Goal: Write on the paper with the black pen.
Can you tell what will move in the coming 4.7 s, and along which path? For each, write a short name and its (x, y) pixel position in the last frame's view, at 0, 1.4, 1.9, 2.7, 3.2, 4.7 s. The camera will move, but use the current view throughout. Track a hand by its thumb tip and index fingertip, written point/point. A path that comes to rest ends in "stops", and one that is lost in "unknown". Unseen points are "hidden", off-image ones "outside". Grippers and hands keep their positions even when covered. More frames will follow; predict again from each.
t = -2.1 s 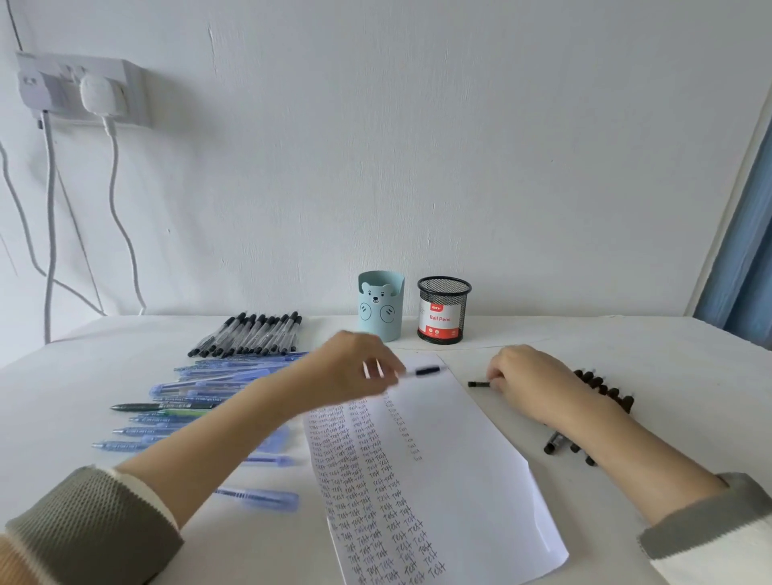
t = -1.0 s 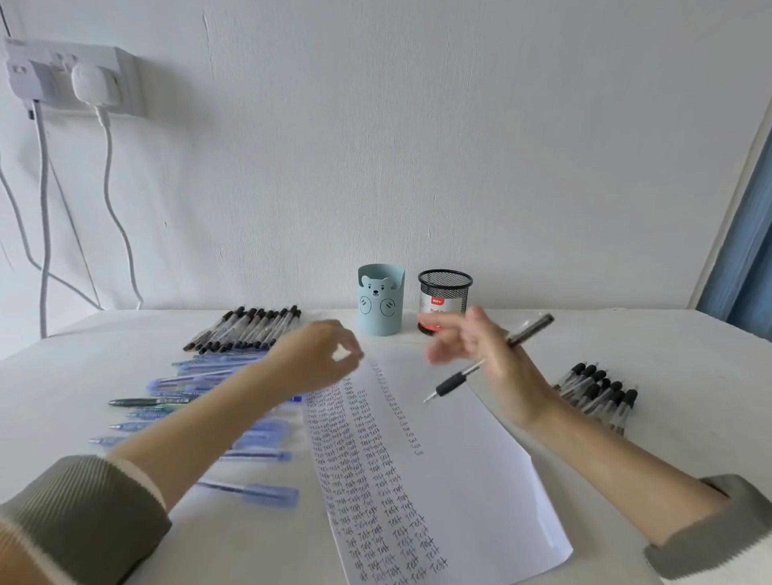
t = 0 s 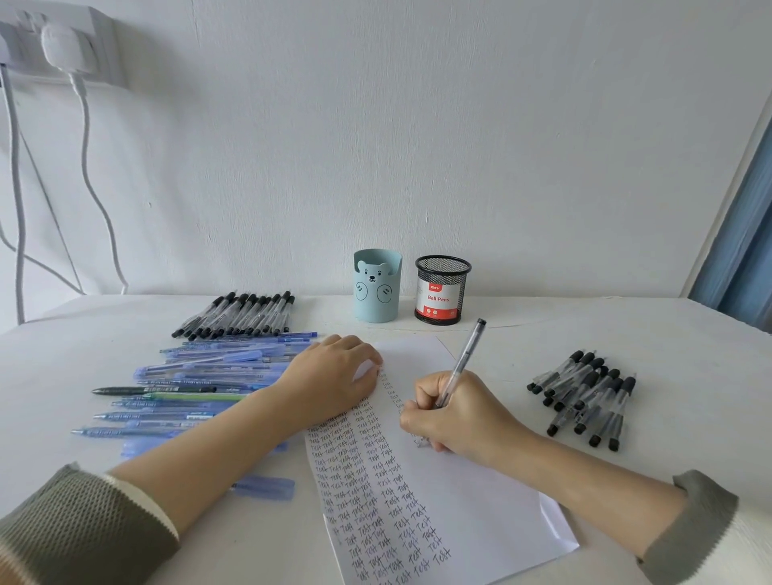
black ballpoint pen: (454, 380) (454, 376) (449, 370) (418, 406) (411, 382) hidden
left hand: (378, 365)/(384, 355) (377, 364)/(384, 355) (376, 365)/(382, 357) (363, 359)/(368, 361) (388, 381)/(397, 376) (362, 353)/(358, 348)
right hand: (404, 413)/(437, 425) (411, 409)/(447, 419) (417, 339)/(415, 354) (420, 401)/(392, 370) (551, 375)/(511, 369) (481, 270)/(454, 315)

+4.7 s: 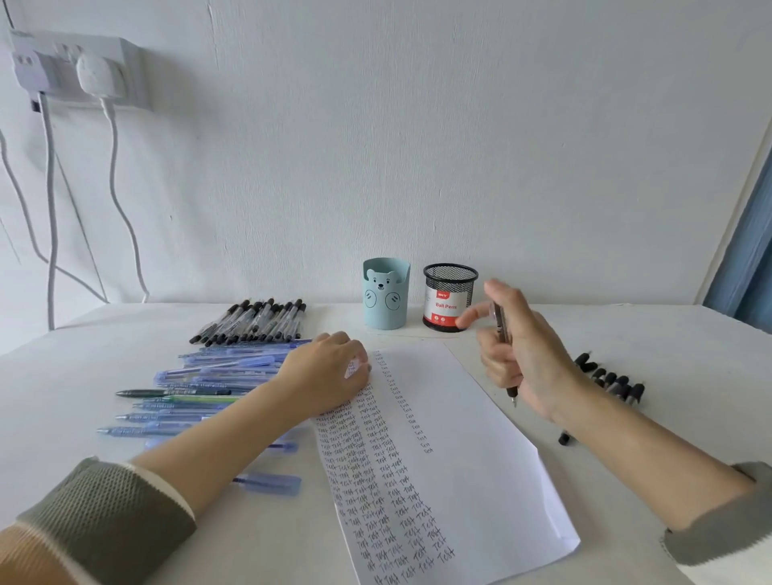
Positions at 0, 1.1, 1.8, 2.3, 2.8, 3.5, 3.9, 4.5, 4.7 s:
black ballpoint pen: (507, 350) (471, 391) (471, 386) (470, 388) (471, 385) (471, 377) (452, 370) (440, 388) (437, 398)
right hand: (484, 277)/(459, 321) (405, 403)/(432, 422) (421, 416)/(454, 429) (421, 416)/(453, 427) (426, 414)/(458, 424) (449, 342)/(436, 348) (440, 376)/(414, 356) (438, 390)/(410, 384) (433, 398)/(406, 395)

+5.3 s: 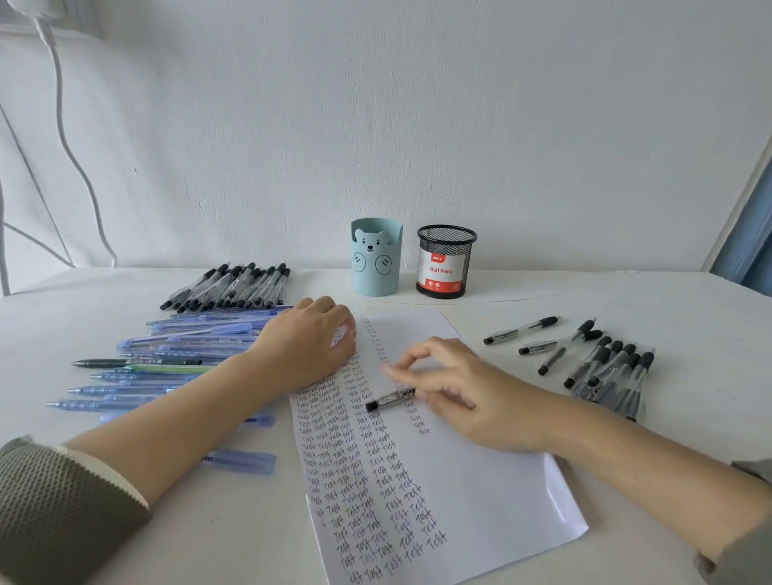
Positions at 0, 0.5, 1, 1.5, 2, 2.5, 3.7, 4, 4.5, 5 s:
black ballpoint pen: (413, 393) (423, 387) (254, 265) hidden hidden hidden hidden hidden hidden hidden
black ballpoint pen: (522, 330) (522, 330) (493, 312) (491, 306) (483, 371) (475, 364) (476, 363) (475, 364) (487, 333) (443, 330)
left hand: (356, 326)/(356, 320) (433, 400)/(442, 383) (249, 266)/(253, 273) (337, 292)/(338, 297) (379, 337)/(381, 327) stops
right hand: (422, 386)/(379, 367) (518, 329)/(493, 322) (483, 312)/(473, 308) (437, 349)/(450, 316) (412, 378)/(396, 383) (412, 392)/(454, 401) (419, 396)/(457, 400) (419, 398)/(457, 400) (440, 304)/(432, 310) (432, 316)/(401, 318)

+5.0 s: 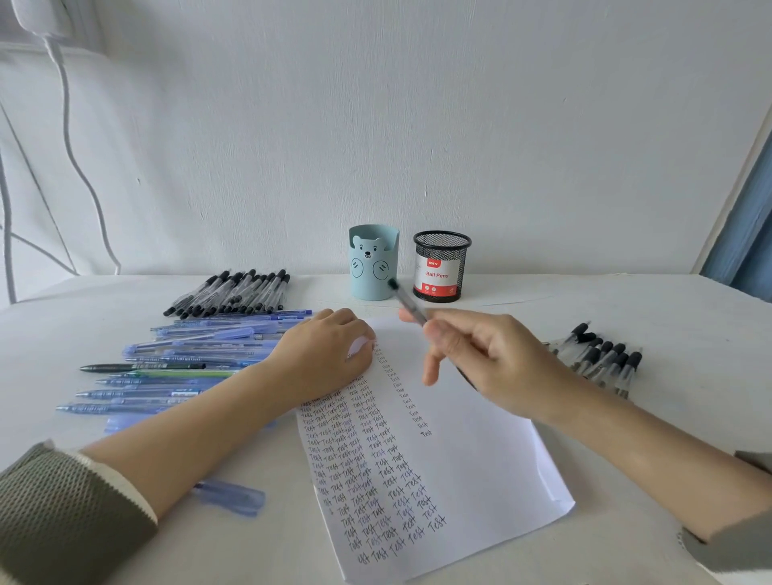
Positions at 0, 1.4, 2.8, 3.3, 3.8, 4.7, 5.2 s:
black ballpoint pen: (432, 329) (252, 251) hidden hidden hidden hidden hidden
black ballpoint pen: hidden (500, 304) (475, 353) (469, 363) (470, 362) (471, 358) (463, 318)
left hand: (371, 339)/(377, 330) (255, 250)/(250, 257) (361, 328)/(361, 314) stops
right hand: (425, 318)/(397, 321) (495, 300)/(490, 292) (417, 384)/(460, 392) (414, 398)/(456, 396) (419, 397)/(459, 394) (425, 392)/(464, 393) (450, 296)/(425, 288)

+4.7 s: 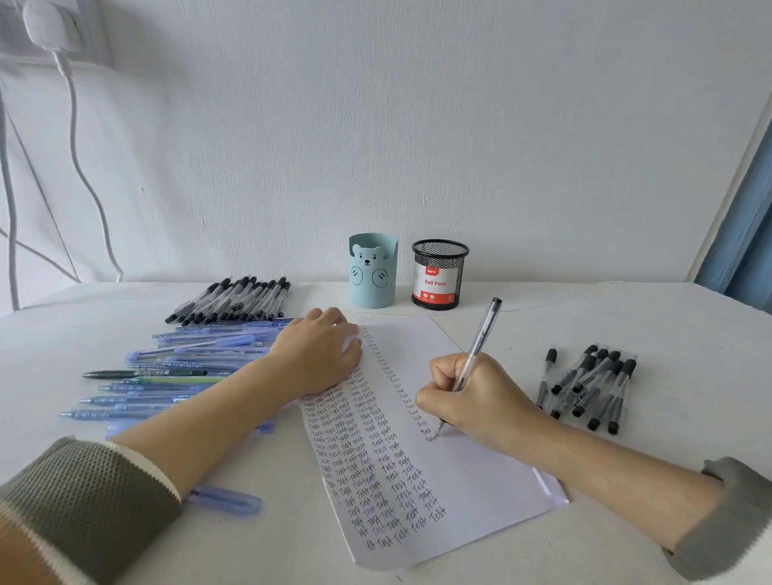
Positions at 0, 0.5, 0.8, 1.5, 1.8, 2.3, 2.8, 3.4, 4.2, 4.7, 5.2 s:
black ballpoint pen: (468, 365) (460, 326) (422, 367) (412, 408) (412, 408) (387, 348) (268, 288) hidden hidden hidden hidden
black ballpoint pen: (546, 378) (546, 378) (546, 378) (546, 378) (546, 378) (530, 330) (515, 290) (500, 338) (480, 367) (471, 373) (474, 370)
left hand: (361, 335)/(361, 322) (361, 335)/(361, 323) (361, 335)/(361, 322) (361, 335)/(362, 322) (395, 347)/(393, 334) (387, 356)/(403, 345) (255, 292)/(264, 295) (313, 276)/(316, 285) (348, 321)/(346, 318) stops
right hand: (424, 398)/(462, 400) (448, 305)/(423, 296) (428, 370)/(396, 343) (419, 392)/(382, 377) (559, 353)/(521, 360) (494, 352)/(473, 353) (509, 296)/(504, 294) (429, 338)/(481, 352) (405, 396)/(448, 409) (415, 407)/(454, 417) (423, 403)/(462, 418)

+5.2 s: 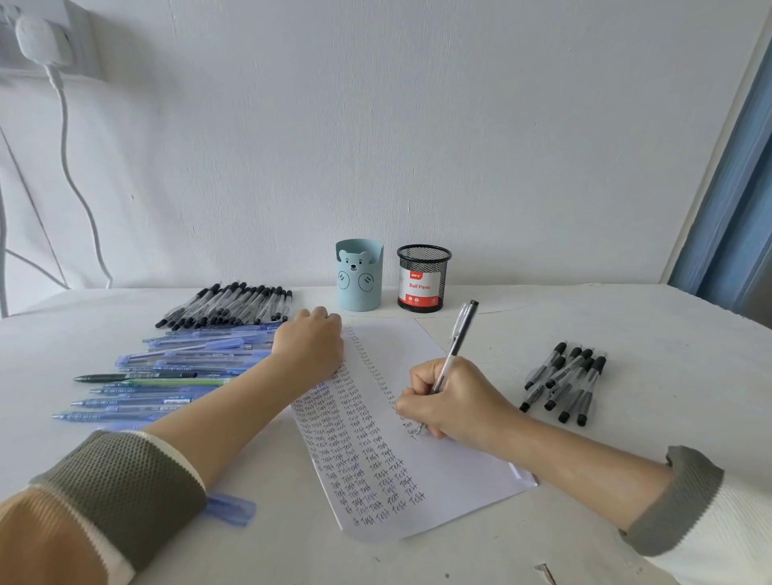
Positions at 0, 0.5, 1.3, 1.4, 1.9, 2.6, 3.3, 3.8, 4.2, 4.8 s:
black ballpoint pen: (448, 365) (445, 365) (468, 338) (454, 341) (446, 336) (420, 373) (259, 290) hidden hidden hidden
black ballpoint pen: hidden hidden hidden hidden hidden hidden (521, 362) (481, 312) (496, 313) (452, 363)
left hand: (337, 325)/(334, 320) (337, 325)/(334, 321) (338, 325)/(334, 321) (338, 325)/(334, 321) (337, 324)/(335, 320) (425, 385)/(430, 351) (255, 287)/(255, 298) (344, 311)/(336, 298) (354, 345)/(352, 323) (339, 340)/(350, 318)
right hand: (404, 400)/(440, 412) (405, 402)/(438, 408) (410, 344)/(432, 377) (421, 321)/(427, 340) (428, 341)/(415, 319) (478, 340)/(451, 334) (527, 360)/(502, 358) (446, 305)/(441, 318) (485, 254)/(449, 290) (405, 365)/(393, 371)

